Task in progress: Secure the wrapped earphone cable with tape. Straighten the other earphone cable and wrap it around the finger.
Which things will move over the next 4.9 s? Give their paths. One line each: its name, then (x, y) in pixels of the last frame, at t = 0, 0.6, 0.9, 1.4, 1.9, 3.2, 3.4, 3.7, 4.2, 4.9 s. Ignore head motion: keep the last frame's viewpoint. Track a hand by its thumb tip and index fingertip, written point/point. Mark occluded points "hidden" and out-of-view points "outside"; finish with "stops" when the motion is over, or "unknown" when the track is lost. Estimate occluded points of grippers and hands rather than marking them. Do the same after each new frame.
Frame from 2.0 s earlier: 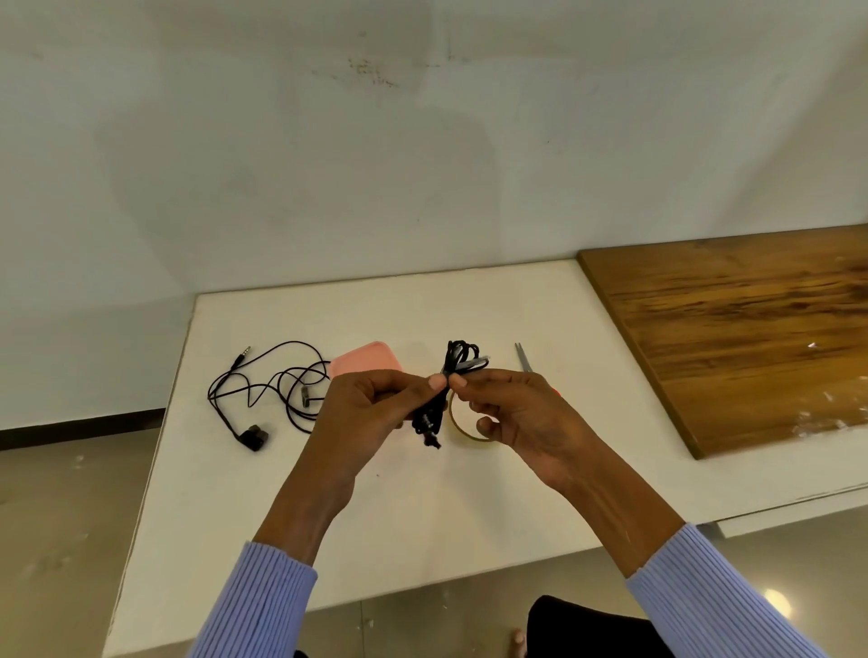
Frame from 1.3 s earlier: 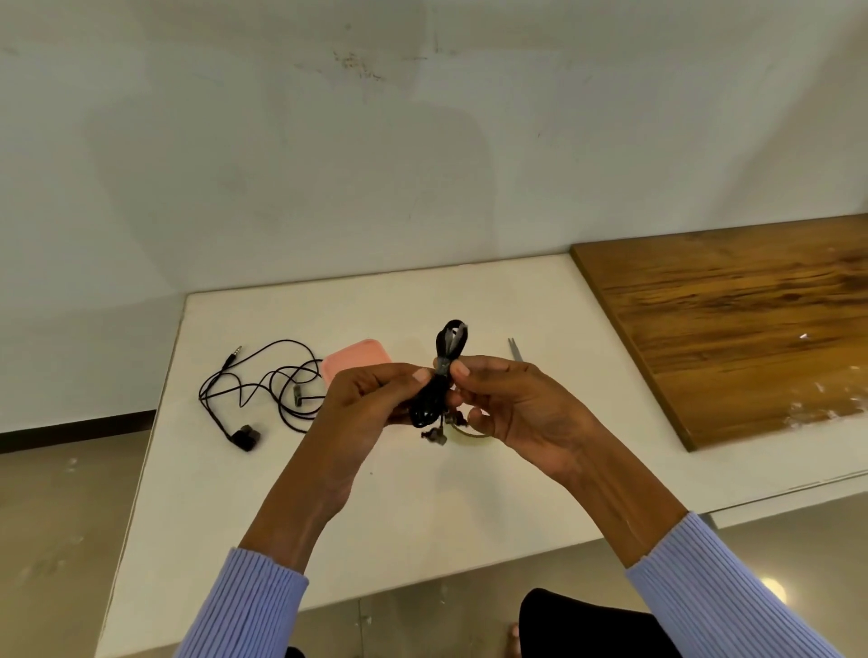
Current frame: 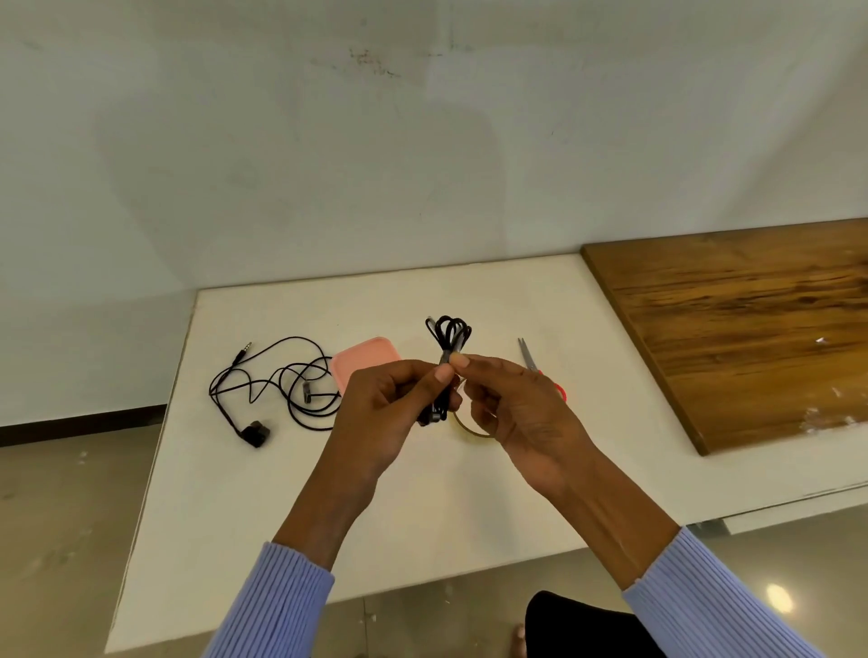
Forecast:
taped bundle of black earphones: (443, 369) (449, 360) (455, 366) (439, 366) (391, 388) (197, 532) stops
black wired earphones: (273, 384) (273, 384) (273, 384) (273, 384) (273, 384) (273, 384) (273, 384) (244, 390) (246, 353) (444, 428)
left hand: (446, 364)/(462, 385) (445, 349)/(473, 372) (450, 357)/(480, 380) (432, 356)/(465, 377) (308, 342)/(334, 345) (214, 365)/(239, 365) (195, 364)/(220, 365) (181, 363)/(207, 359) (190, 345)/(218, 335) (424, 428)/(413, 425)
right hand: (453, 367)/(453, 364) (462, 352)/(450, 349) (459, 358)/(447, 358) (451, 364)/(435, 350) (399, 375)/(403, 370) (250, 418)/(259, 353) (248, 420)/(253, 368) (272, 394)/(261, 393) (307, 325)/(300, 313) (450, 400)/(442, 388)

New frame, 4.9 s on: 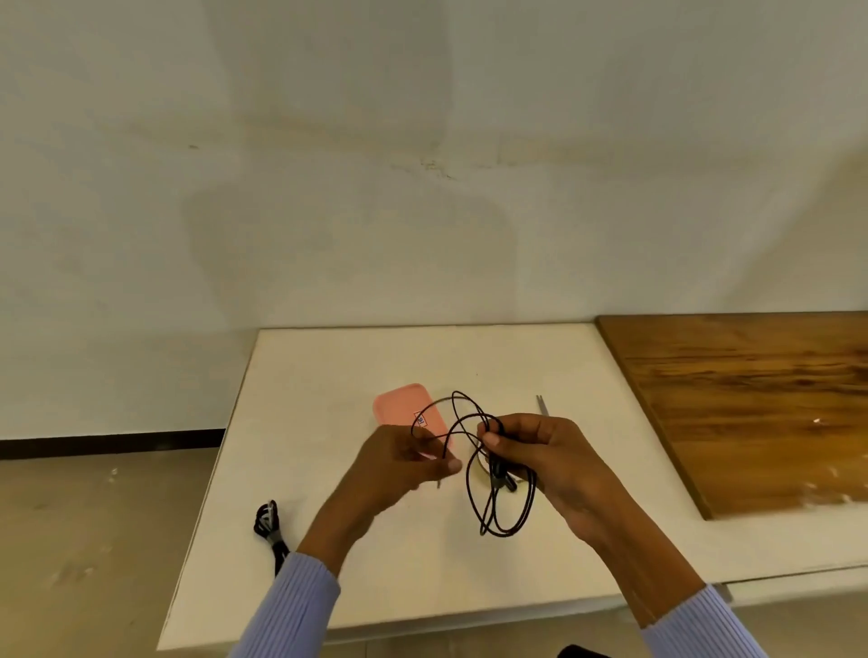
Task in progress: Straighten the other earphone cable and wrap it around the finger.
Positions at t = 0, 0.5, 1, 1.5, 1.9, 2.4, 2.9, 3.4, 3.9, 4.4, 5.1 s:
black wired earphones: (488, 459) (495, 481) (501, 508) (499, 507) (505, 462) (517, 471) (507, 464) (508, 458) (495, 455) (490, 466) (500, 471)
left hand: (460, 464)/(450, 461) (444, 439)/(441, 445) (450, 434)/(455, 442) (433, 427)/(433, 445) (380, 414)/(381, 429) (441, 446)/(413, 397) (441, 447)/(446, 433) (471, 467)/(455, 408) (407, 432)/(409, 433) (461, 442)/(463, 438) (475, 449)/(474, 420)
right hand: (485, 441)/(478, 430) (521, 448)/(502, 431) (457, 437)/(451, 423) (439, 447)/(439, 437) (498, 432)/(497, 429) (483, 442)/(486, 441) (494, 445)/(489, 432) (496, 437)/(494, 432) (513, 429)/(511, 423) (463, 435)/(461, 431) (474, 437)/(476, 437)

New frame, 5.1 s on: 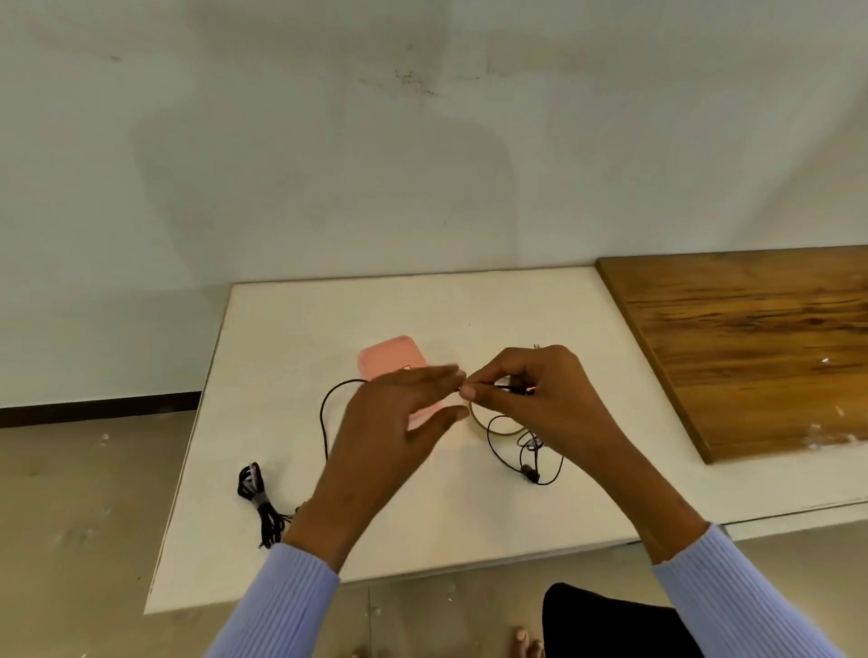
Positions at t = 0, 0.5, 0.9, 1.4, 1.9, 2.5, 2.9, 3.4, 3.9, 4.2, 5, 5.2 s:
black wired earphones: (491, 427) (481, 404) (474, 417) (472, 410) (453, 406) (454, 409) (454, 396) (450, 389) (453, 380) (456, 388) (455, 387) (446, 383)
left hand: (465, 403)/(464, 371) (369, 376)/(371, 334) (447, 392)/(463, 385) (404, 396)/(394, 329) (409, 382)/(432, 367) (458, 387)/(469, 358) (436, 371)/(446, 360) (422, 368)/(433, 367) (420, 367)/(433, 363) (454, 362)/(458, 342) (458, 355)/(465, 350) (447, 351)/(454, 346)
right hand: (464, 390)/(465, 390) (516, 369)/(517, 368) (456, 393)/(455, 390) (483, 380)/(485, 384) (480, 389)/(477, 385) (467, 381)/(463, 377) (477, 394)/(474, 371) (494, 427)/(491, 394) (491, 376)/(485, 373) (466, 383)/(466, 380) (482, 371)/(501, 370) (484, 352)/(492, 359)

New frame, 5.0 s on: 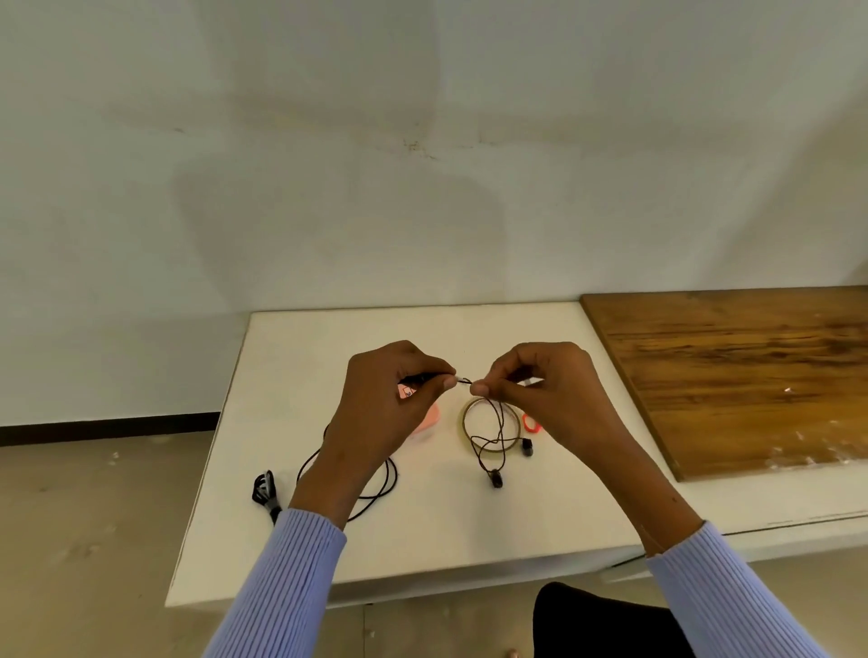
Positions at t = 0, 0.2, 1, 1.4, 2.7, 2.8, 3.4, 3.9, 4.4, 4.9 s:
black wired earphones: (448, 400) (441, 397) (415, 390) (416, 392) (393, 391) (397, 393) (402, 394) (422, 406) (448, 417) (450, 393)
left hand: (451, 374)/(457, 369) (442, 370)/(448, 366) (401, 370)/(410, 362) (402, 370)/(411, 363) (376, 363)/(382, 352) (385, 366)/(391, 358) (393, 367)/(404, 358) (414, 372)/(428, 367) (449, 362)/(456, 356) (434, 349)/(439, 343)
right hand: (470, 387)/(486, 387) (472, 372)/(479, 378) (510, 419)/(507, 441) (524, 446)/(510, 422) (528, 462)/(532, 441) (520, 449)/(534, 440) (543, 516)/(533, 395) (557, 491)/(542, 419) (459, 473)/(471, 440) (505, 371)/(499, 371)

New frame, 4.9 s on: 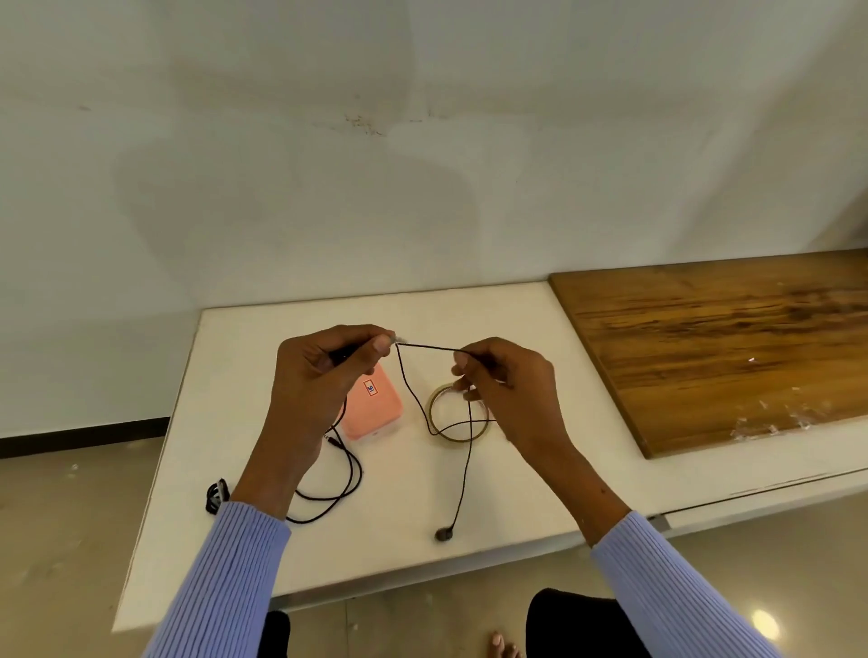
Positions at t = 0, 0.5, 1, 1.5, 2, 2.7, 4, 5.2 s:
black wired earphones: (404, 387) (416, 415) (415, 418) (408, 420) (398, 417) (397, 411) (396, 455) (374, 448)
left hand: (382, 342)/(388, 335) (413, 379)/(421, 374) (400, 385)/(411, 379) (392, 387)/(403, 382) (375, 384)/(387, 390) (367, 378)/(378, 383) (417, 388)/(424, 397) (420, 390)/(429, 378)
right hand: (463, 359)/(457, 360) (421, 373)/(402, 400) (418, 383)/(399, 397) (409, 393)/(399, 405) (427, 409)/(419, 409) (457, 404)/(451, 402) (415, 393)/(419, 403) (417, 394)/(421, 401)

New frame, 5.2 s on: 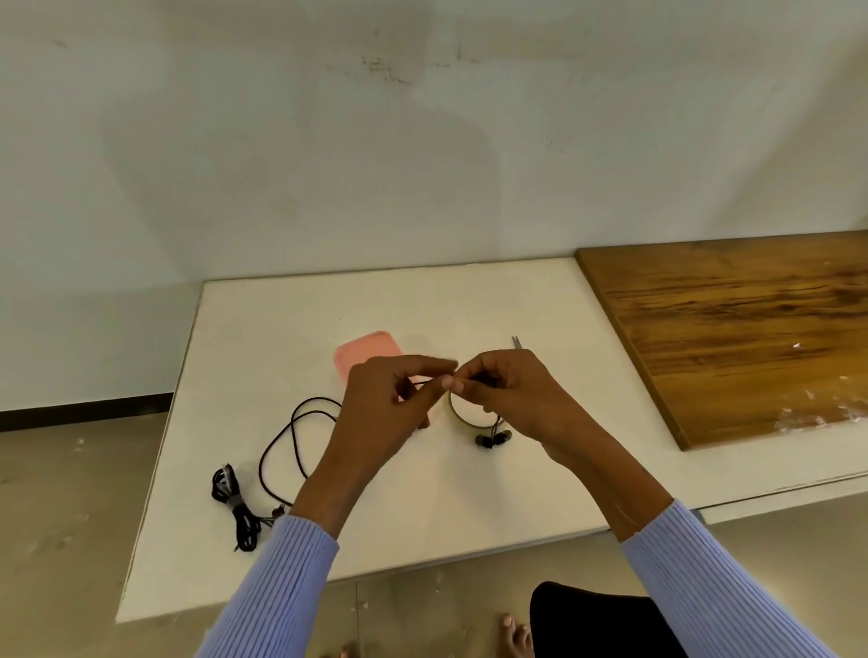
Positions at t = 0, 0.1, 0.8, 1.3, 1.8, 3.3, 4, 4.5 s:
black wired earphones: (393, 437) (402, 439) (411, 420) (412, 437) (407, 427) (390, 440) (401, 419) (419, 427)
left hand: (445, 375)/(454, 361) (446, 376)/(452, 370) (389, 366)/(403, 351) (447, 381)/(453, 380) (409, 386)/(420, 380) (287, 392)/(296, 393) (407, 412)/(390, 393) (360, 384)/(371, 392)
right hand: (442, 379)/(445, 386) (439, 378)/(444, 385) (486, 375)/(481, 376) (449, 384)/(446, 386) (466, 401)/(463, 394) (349, 447)/(341, 439) (419, 368)/(406, 358) (491, 394)/(482, 389)

